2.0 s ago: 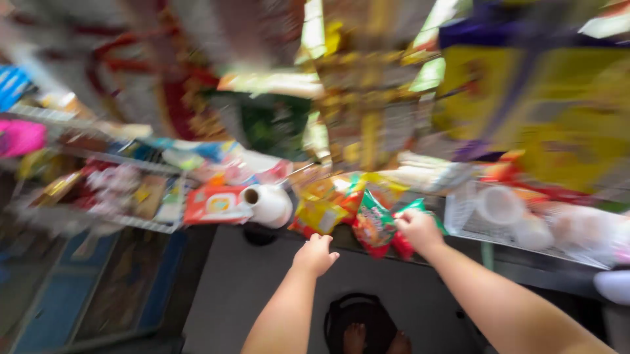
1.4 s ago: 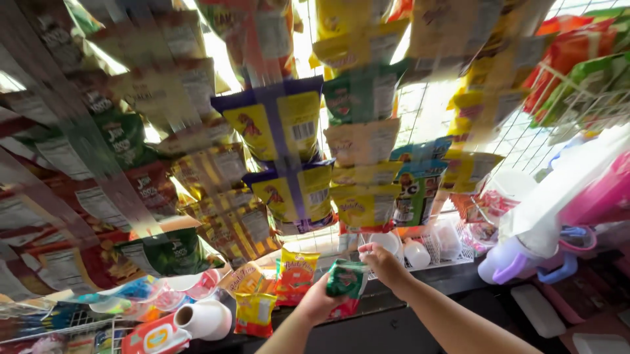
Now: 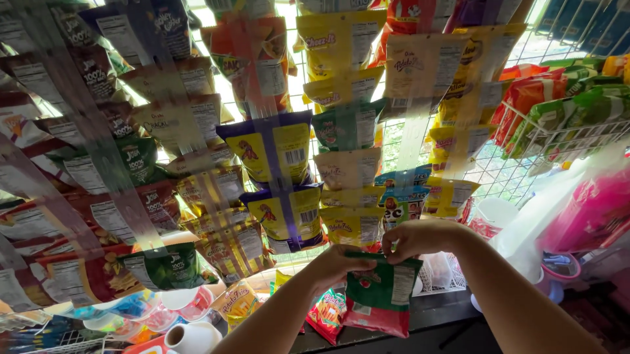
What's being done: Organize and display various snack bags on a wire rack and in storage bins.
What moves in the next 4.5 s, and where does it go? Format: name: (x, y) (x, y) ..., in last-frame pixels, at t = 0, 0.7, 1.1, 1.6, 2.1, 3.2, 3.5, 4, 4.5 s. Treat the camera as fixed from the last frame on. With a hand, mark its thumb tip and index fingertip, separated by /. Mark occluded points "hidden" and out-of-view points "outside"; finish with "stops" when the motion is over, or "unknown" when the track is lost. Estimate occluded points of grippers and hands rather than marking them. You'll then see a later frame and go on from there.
green and red snack bag: (380, 293) (356, 226) (347, 268) (306, 326) (328, 301) (346, 282) stops
beige Potato Fries bag: (348, 169) (348, 169) (348, 169) (348, 169) (348, 169) (359, 170) (353, 164) (345, 186) (392, 165)
left hand: (372, 265)/(374, 261) (354, 202)/(356, 199) (354, 251)/(355, 247) (303, 309)/(300, 302) (325, 289)/(324, 287) (344, 150)/(344, 148) (337, 139)/(331, 141) (326, 171)/(320, 172) (374, 117)/(372, 123)
right hand: (391, 262)/(391, 258) (411, 154)/(412, 151) (392, 195)/(389, 187) (361, 330)/(355, 330) (353, 301)/(348, 296) (369, 169)/(366, 171) (371, 169)/(368, 173) (396, 139)/(430, 115) (420, 119)/(445, 82)

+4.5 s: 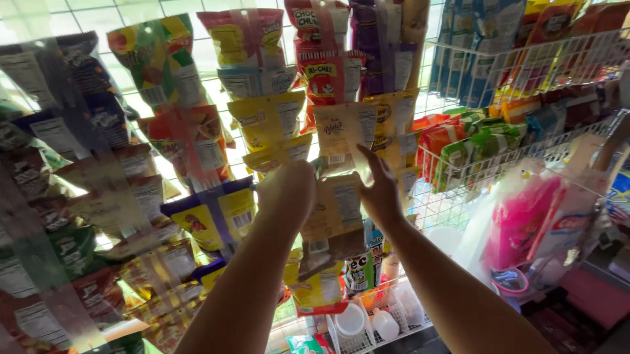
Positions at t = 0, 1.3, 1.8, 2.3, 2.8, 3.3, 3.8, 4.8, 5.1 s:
green and red snack bag: (310, 345) (310, 345) (310, 345) (310, 345) (310, 345) (312, 346) (313, 346) outside (299, 353)
beige Potato Fries bag: (333, 218) (344, 171) (345, 177) (351, 166) (350, 168) (344, 168) stops
left hand: (307, 179)/(307, 183) (345, 145)/(345, 138) (349, 154)/(351, 149) (353, 145)/(349, 141) (348, 151)/(348, 144) outside/(311, 338) outside (313, 353)/(315, 353) (299, 353)/outside
right hand: (351, 173)/(363, 141) (364, 164)/(359, 142) (349, 177)/(353, 149) (348, 183)/(361, 147) (347, 187)/(363, 154) (326, 319)/(322, 317) outside outside/(311, 339) (311, 228)/(317, 215)

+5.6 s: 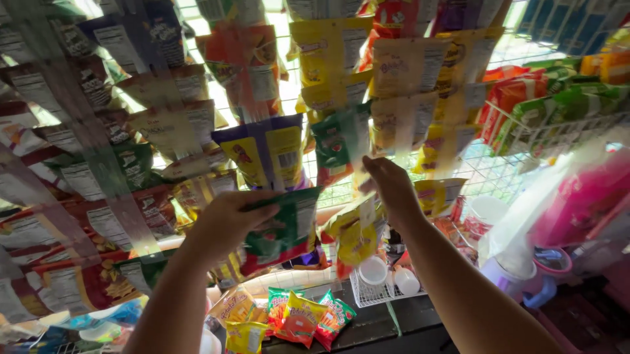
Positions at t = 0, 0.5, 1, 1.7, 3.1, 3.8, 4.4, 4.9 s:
green and red snack bag: (281, 231) (348, 176) (342, 175) (343, 178) (338, 182) (339, 181) (343, 176) (343, 169)
left hand: (275, 211)/(282, 200) (344, 162)/(343, 154) (338, 160)/(342, 150) (339, 158)/(343, 150) (339, 165)/(339, 161) (340, 166)/(339, 160) (344, 165)/(340, 155) (329, 174)/(324, 156)
right hand: (367, 163)/(363, 172) (365, 163)/(361, 172) (361, 155)/(356, 163) (361, 153)/(356, 160) (353, 156)/(348, 161) (351, 154)/(347, 158) (353, 164)/(358, 162) (355, 175)/(356, 166)

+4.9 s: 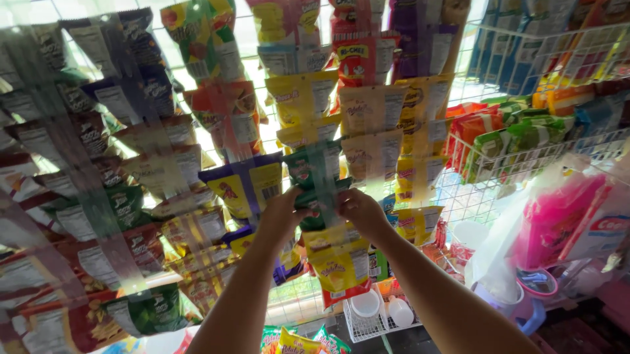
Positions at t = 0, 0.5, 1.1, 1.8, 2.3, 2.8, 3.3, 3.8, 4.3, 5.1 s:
beige Potato Fries bag: hidden hidden (222, 348) (222, 348) (222, 348) (222, 348) (222, 348) (222, 348) (210, 350) (250, 349)
left hand: (310, 212)/(304, 194) (299, 229)/(294, 209) (312, 255)/(313, 238) (309, 234)/(307, 208) outside outside outside outside outside outside
right hand: (337, 211)/(338, 202) (338, 209)/(342, 202) (346, 249)/(348, 232) (344, 253)/(345, 242) outside outside (348, 343)/(355, 344) (294, 346)/(295, 339) outside/(247, 343) outside/(285, 343)

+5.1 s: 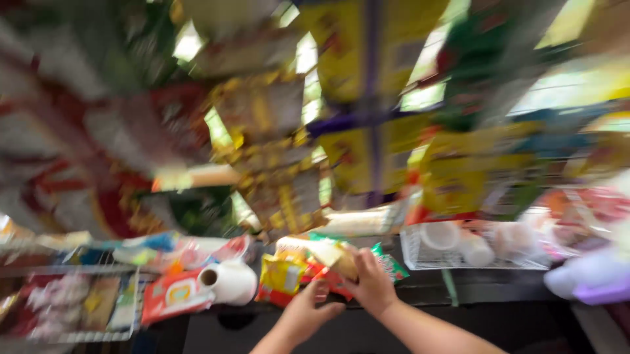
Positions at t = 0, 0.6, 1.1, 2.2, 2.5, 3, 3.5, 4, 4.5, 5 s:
beige Potato Fries bag: (333, 258) outside hidden hidden hidden hidden hidden hidden hidden outside
left hand: (338, 303)/(328, 285) (481, 315)/(479, 296) (585, 185)/(542, 159) outside outside outside outside outside outside (629, 104)/(623, 103)
right hand: (343, 280)/(347, 248) (595, 162)/outside outside outside outside outside outside outside outside outside

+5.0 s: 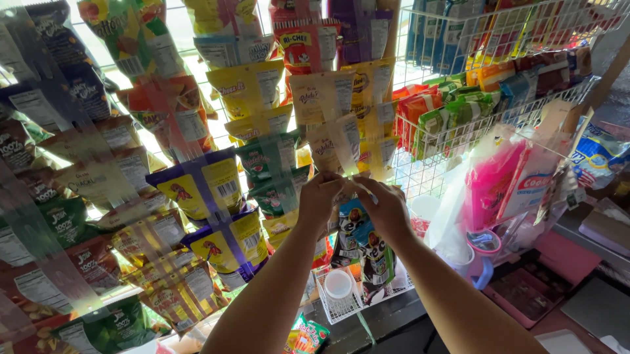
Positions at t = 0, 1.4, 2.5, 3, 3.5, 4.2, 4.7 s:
beige Potato Fries bag: (346, 189) (343, 185) (343, 193) (343, 193) (338, 193) (324, 188) (318, 189)
small yellow snack bag: hidden hidden hidden hidden hidden (370, 207) (383, 215)
left hand: (341, 182)/(342, 180) (349, 185)/(345, 178) (342, 190)/(342, 185) (339, 187)/(340, 186) (340, 190)/(341, 187) (331, 225)/(330, 211) (331, 222)/(331, 213)
right hand: (358, 191)/(357, 177) (354, 196)/(363, 168) (355, 191)/(357, 184) (350, 185)/(353, 177) (350, 187)/(352, 181) (380, 201)/(397, 188) (399, 194)/(395, 193)

